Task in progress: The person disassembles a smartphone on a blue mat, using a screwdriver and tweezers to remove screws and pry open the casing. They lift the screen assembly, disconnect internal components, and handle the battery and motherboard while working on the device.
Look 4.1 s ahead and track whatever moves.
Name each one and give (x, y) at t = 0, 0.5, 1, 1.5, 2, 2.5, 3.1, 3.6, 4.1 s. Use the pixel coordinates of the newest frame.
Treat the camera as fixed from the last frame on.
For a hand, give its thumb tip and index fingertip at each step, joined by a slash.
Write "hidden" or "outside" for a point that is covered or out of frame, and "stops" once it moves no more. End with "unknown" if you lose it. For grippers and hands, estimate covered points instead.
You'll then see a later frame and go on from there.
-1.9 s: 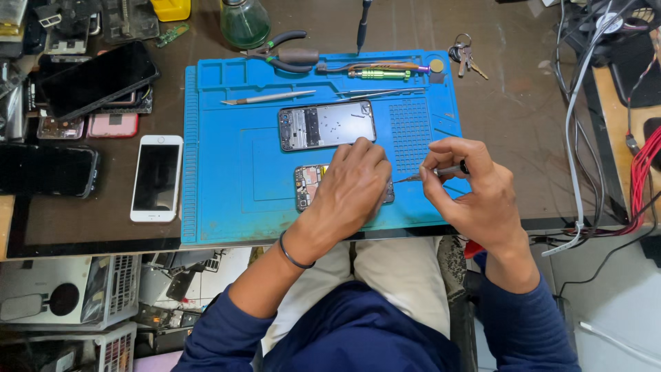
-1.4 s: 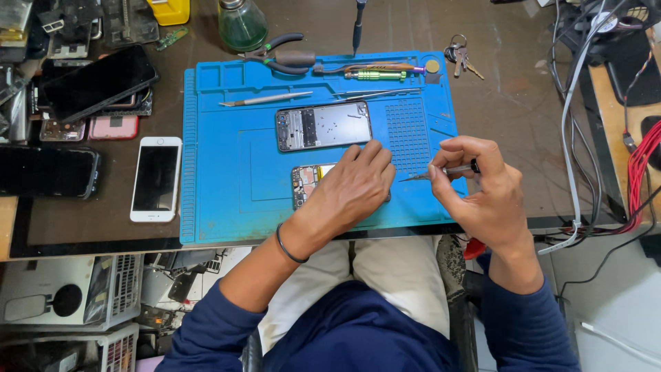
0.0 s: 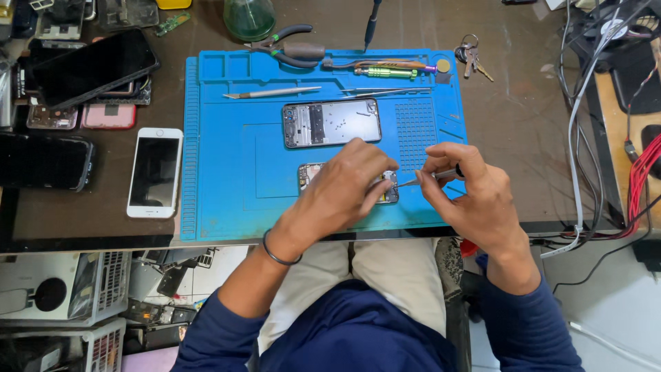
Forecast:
silver precision screwdriver: (430, 178) (422, 178) (433, 180) (433, 182) (413, 176) (409, 181) (428, 180) stops
left hand: (391, 183)/(393, 175) (403, 187)/(421, 168) (382, 191)/(395, 169) (384, 195)/(392, 176) (404, 184)/(419, 180) (412, 187)/(399, 176) (378, 198)/(377, 186) (380, 196)/(382, 186) (384, 201)/(386, 183)
right hand: (425, 171)/(431, 152) (412, 172)/(411, 171) (428, 178)/(437, 171) (428, 178)/(436, 168) (401, 166)/(416, 171) (408, 174)/(403, 169) (424, 173)/(417, 164) (421, 186)/(423, 160) (424, 174)/(425, 160)

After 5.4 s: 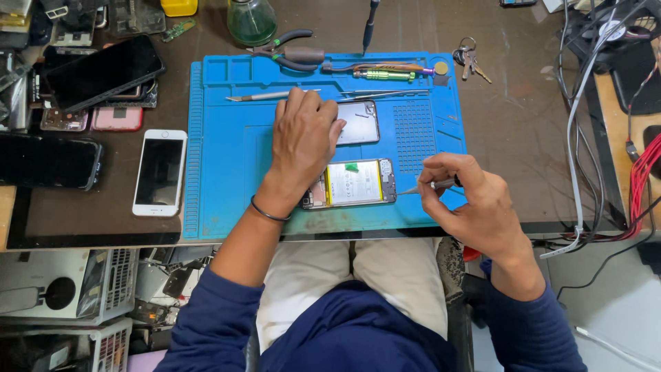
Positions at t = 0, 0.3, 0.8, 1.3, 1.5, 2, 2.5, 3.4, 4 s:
silver precision screwdriver: (432, 186) (430, 186) (422, 187) (412, 180) (412, 187) (418, 184) (425, 185) (422, 193) (419, 192)
left hand: (340, 120)/(331, 121) (336, 122)/(333, 124) (343, 124)/(337, 122) (372, 155)/(373, 141) (386, 183)/(387, 169) (379, 203)/(382, 192) (383, 203)/(383, 193) (348, 122)/(332, 128) (344, 119)/(338, 120)
right hand: (426, 181)/(427, 164) (419, 185)/(422, 169) (403, 188)/(423, 178) (402, 182)/(409, 174) (398, 189)/(387, 167) (411, 183)/(396, 161) (416, 188)/(408, 162) (420, 179)/(410, 174) (418, 183)/(398, 173)

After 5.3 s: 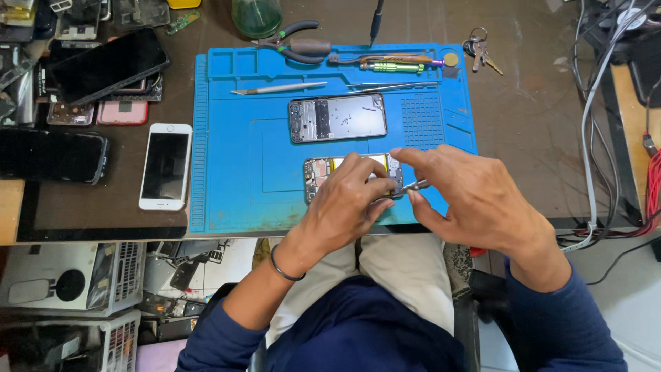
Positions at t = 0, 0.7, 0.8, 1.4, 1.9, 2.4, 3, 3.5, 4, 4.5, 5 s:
silver precision screwdriver: (420, 185) (420, 191) (418, 189) (423, 189) (434, 188) (432, 181) (420, 179) (410, 178) (416, 175) (422, 174) (428, 176)
left hand: (390, 202)/(391, 187) (389, 202)/(388, 189) (388, 203)/(389, 190) (390, 202)/(388, 189) (394, 197)/(393, 192) (344, 118)/(344, 120) (341, 111)/(335, 113) (350, 120)/(343, 106) (392, 200)/(389, 174) (396, 199)/(392, 176) (391, 196)/(390, 180)
right hand: (418, 189)/(399, 154) (416, 190)/(406, 157) (427, 194)/(408, 152) (412, 195)/(413, 161) (437, 183)/(430, 163) (433, 171)/(425, 160) (405, 172)/(398, 175) (406, 179)/(391, 157) (417, 176)/(400, 153) (425, 175)/(412, 152) (428, 162)/(419, 154)

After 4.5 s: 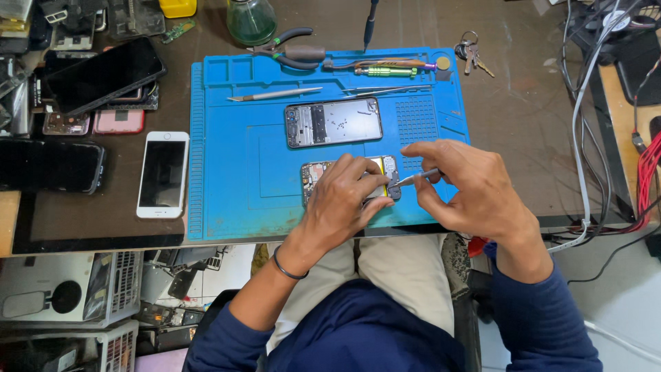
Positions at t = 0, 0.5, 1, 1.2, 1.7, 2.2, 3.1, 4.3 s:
right hand: (422, 178)/(408, 155) (424, 164)/(414, 157) (426, 162)/(418, 157) (427, 163)/(416, 159) (425, 163)/(413, 159) (412, 174)/(395, 171) (417, 167)/(396, 160) (407, 174)/(395, 148)

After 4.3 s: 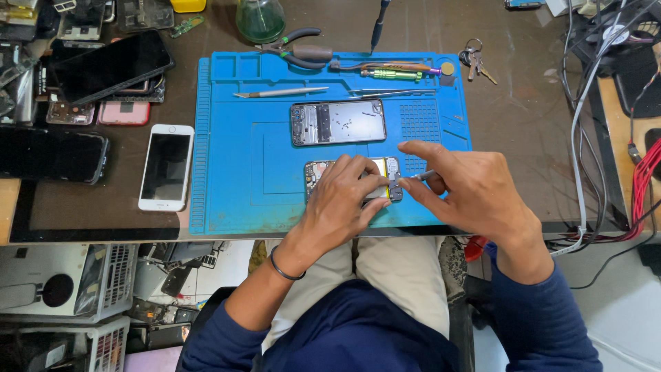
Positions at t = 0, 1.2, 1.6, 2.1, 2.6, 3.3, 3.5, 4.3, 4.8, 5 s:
opened smartphone with exposed yellow-edged battery: (353, 182) (354, 182) (354, 182) (354, 182) (357, 181) (362, 176) (360, 159) stops
silver precision screwdriver: (424, 176) (441, 173) (440, 171) (452, 154) (444, 149) (442, 146) (438, 145) stops
left hand: (386, 200)/(387, 185) (358, 120)/(342, 127) (346, 114)/(344, 113) (364, 157)/(365, 141) (365, 204)/(371, 160) (372, 198)/(382, 147) (373, 183)/(375, 126) (373, 187)/(373, 129) stops
right hand: (412, 174)/(401, 148) (441, 161)/(441, 144) (440, 158)/(441, 141) (461, 152)/(463, 136) (445, 149)/(452, 141) (442, 148)/(447, 140) (441, 150)/(446, 141) stops

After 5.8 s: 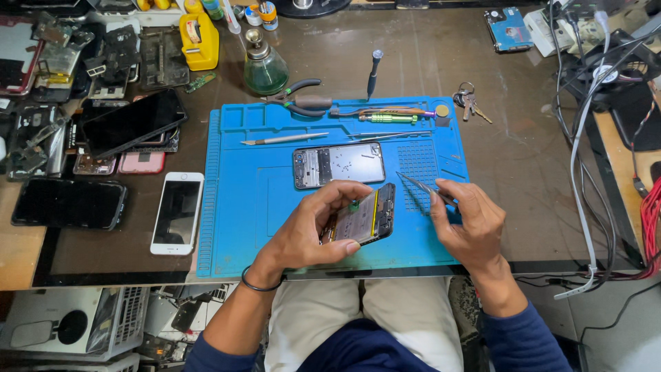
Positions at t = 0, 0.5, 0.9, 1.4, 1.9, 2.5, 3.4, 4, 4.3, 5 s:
opened smartphone with exposed yellow-edged battery: (356, 219) (352, 198) (359, 210) (355, 205) (329, 186) (336, 204) (316, 187) (319, 184) (328, 178) (365, 224)
silver precision screwdriver: (430, 190) (440, 188) (422, 195) (403, 194) (403, 199) (417, 157) (383, 122) (377, 123) stops
left hand: (359, 249)/(368, 192) (362, 205)/(349, 164) (358, 199)/(356, 181) (355, 195)/(347, 176) (317, 181)/(313, 166) (324, 188)/(332, 179) (296, 174)/(302, 166) (298, 173)/(303, 160) (299, 174)/(290, 140) (372, 237)/(376, 212)
right hand: (434, 192)/(437, 181) (441, 189)/(444, 184) (428, 203)/(421, 198) (391, 221)/(387, 212) (404, 217)/(408, 202) (438, 173)/(430, 151) (399, 131)/(412, 130) (400, 128)/(401, 126) (387, 182)/(376, 181) (402, 184)/(387, 168)

